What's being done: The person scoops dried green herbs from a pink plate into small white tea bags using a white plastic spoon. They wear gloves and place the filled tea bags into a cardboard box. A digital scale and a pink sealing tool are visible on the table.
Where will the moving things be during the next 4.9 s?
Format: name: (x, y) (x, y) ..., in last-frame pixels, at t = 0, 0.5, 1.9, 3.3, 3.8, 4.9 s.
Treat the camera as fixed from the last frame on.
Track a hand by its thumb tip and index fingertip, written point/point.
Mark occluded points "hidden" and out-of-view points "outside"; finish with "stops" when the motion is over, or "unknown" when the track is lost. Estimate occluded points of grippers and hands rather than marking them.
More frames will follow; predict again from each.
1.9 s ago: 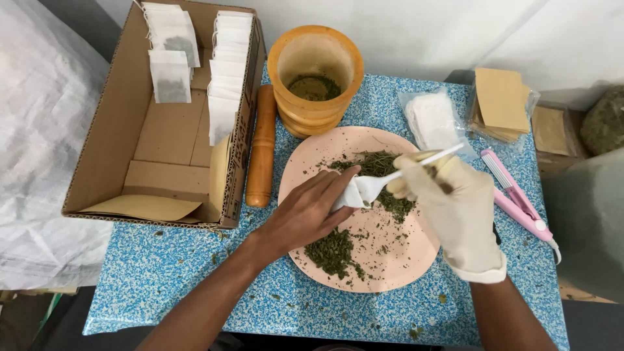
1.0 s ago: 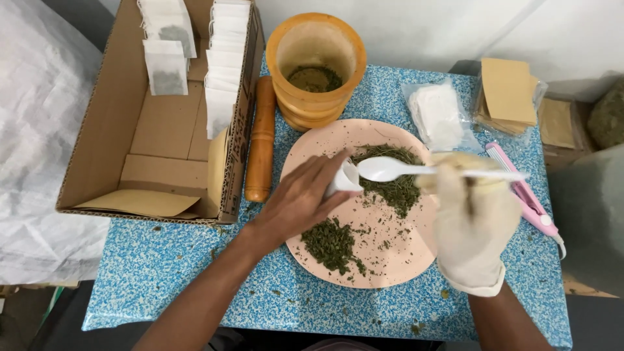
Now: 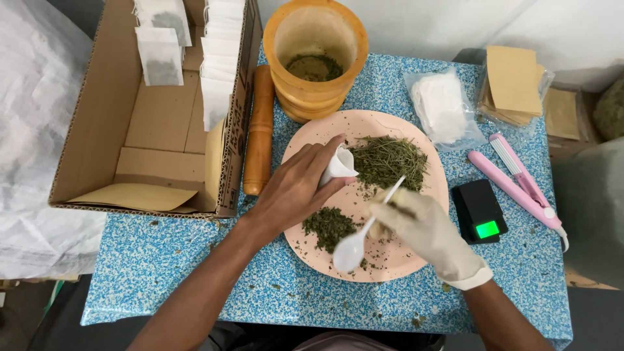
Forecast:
white plastic spoon: (367, 227) (366, 219) (354, 184) (352, 184) (351, 191) (401, 140)
right hand: (370, 205)/(365, 213) (371, 199)/(364, 209) (366, 158)/(355, 169) (361, 161)/(353, 172) (357, 169)/(351, 179) (424, 124)/(413, 128)

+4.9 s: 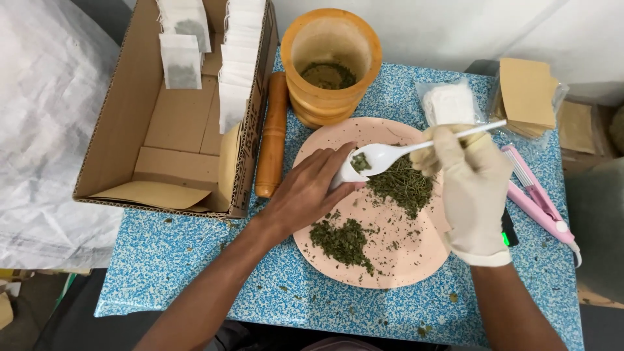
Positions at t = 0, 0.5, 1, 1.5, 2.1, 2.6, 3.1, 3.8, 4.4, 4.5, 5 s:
white plastic spoon: (414, 147) (420, 170) (384, 190) (385, 195) (386, 200) (404, 194) (428, 159) (420, 167) (384, 218) (385, 221) (401, 224)
white tea bag: (348, 172) (348, 167) (346, 166) (347, 167) (347, 167) (348, 171) (352, 182) (348, 175) (346, 171) (345, 169) (361, 190)
left hand: (359, 187)/(354, 144) (358, 184)/(354, 141) (357, 179)/(352, 141) (357, 181)/(353, 142) (358, 181)/(353, 143) (357, 185)/(354, 144) (362, 199)/(361, 152) (361, 186)/(353, 148) (359, 181)/(353, 146) (358, 183)/(353, 146) (366, 201)/(372, 168)
right hand: (438, 132)/(426, 136) (455, 164)/(434, 174) (392, 171)/(385, 178) (395, 178)/(380, 187) (395, 176)/(384, 190) (415, 169)/(402, 178) (453, 138)/(439, 144) (452, 154)/(441, 155) (426, 225)/(413, 219) (437, 232)/(421, 228) (361, 197)/(367, 188)

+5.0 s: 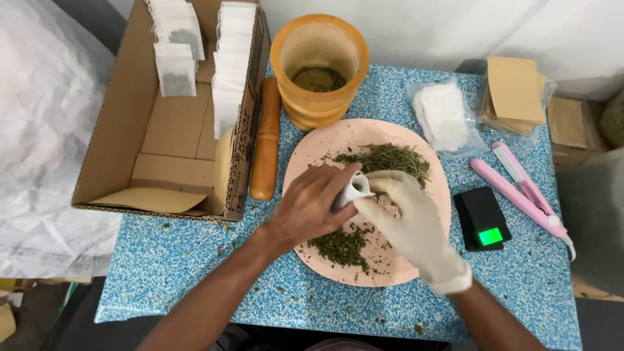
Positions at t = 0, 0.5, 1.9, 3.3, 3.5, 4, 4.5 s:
white tea bag: (353, 190) (362, 182) (372, 187) (371, 176) (371, 179) (374, 178) (366, 175)
left hand: (358, 201)/(362, 168) (347, 178)/(353, 181) (358, 191)/(357, 185) (354, 183)/(354, 185) (352, 183)/(352, 186) (354, 184)/(356, 189) (348, 178)/(349, 183)
right hand: (352, 197)/(359, 188) (369, 178)/(375, 170) (360, 187)/(364, 175) (370, 183)/(369, 184) (368, 189)/(371, 185) (353, 193)/(361, 180) (359, 201)/(364, 190)

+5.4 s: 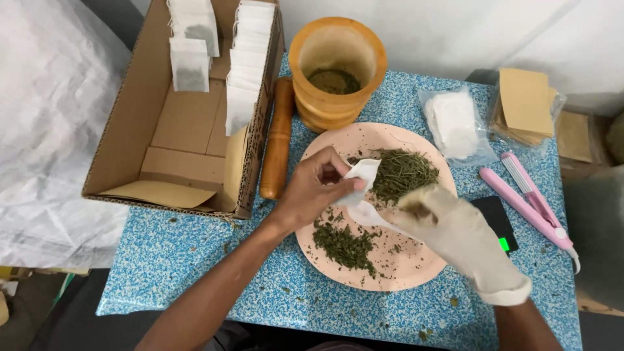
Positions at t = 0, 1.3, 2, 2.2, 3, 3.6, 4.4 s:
white plastic spoon: (390, 225) (410, 210) (395, 208) (402, 202) (396, 205) (397, 215) (401, 205)
white tea bag: (359, 181) (351, 201) (361, 194) (361, 184) (364, 201) (362, 203) (372, 190)
left hand: (359, 185)/(346, 180) (360, 205)/(362, 191) (353, 180)/(361, 177) (348, 167)/(354, 169) (357, 182)/(361, 178) (356, 183)/(359, 180) (357, 183)/(361, 166)
right hand: (388, 220)/(396, 210) (425, 221)/(416, 199) (403, 213)/(395, 204) (412, 206)/(402, 197) (403, 208)/(398, 200) (405, 216)/(399, 210) (408, 204)/(402, 198)

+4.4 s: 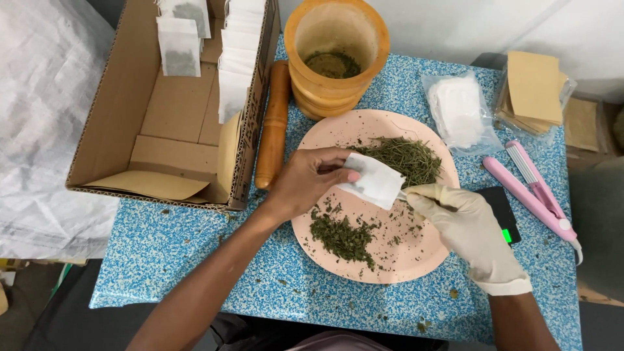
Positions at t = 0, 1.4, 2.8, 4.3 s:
white plastic spoon: (402, 196) (387, 206) (400, 223) (399, 218)
white tea bag: (371, 180) (357, 201) (346, 195) (354, 173)
left hand: (356, 174)/(361, 156) (346, 187)/(355, 183) (346, 180)/(344, 180) (356, 162)/(356, 155)
right hand: (410, 195)/(403, 188) (393, 213)/(386, 206) (410, 229)/(400, 218) (353, 208)/(367, 191)

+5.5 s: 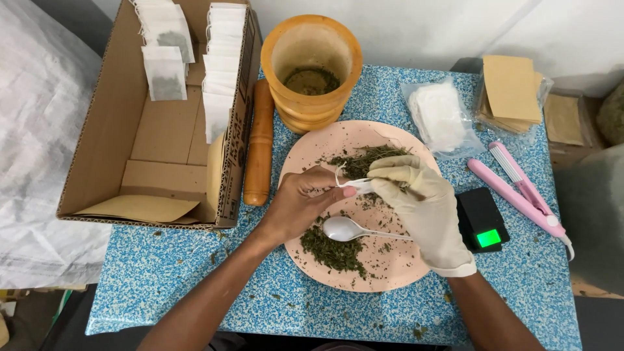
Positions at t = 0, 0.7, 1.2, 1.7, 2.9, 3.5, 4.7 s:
white tea bag: (356, 186) (339, 168) (350, 193) (359, 190) (369, 168) (370, 189) (354, 176)
left hand: (350, 190)/(358, 184) (329, 173)/(331, 177) (352, 188)/(354, 185) (351, 192)/(357, 186) (356, 195)/(356, 182) (349, 195)/(352, 192) (355, 199)/(359, 196)
right hand: (372, 182)/(368, 173) (378, 190)/(366, 177) (366, 189)/(366, 185) (367, 192)/(372, 185) (353, 193)/(357, 179) (372, 193)/(369, 190) (352, 197)/(352, 189)

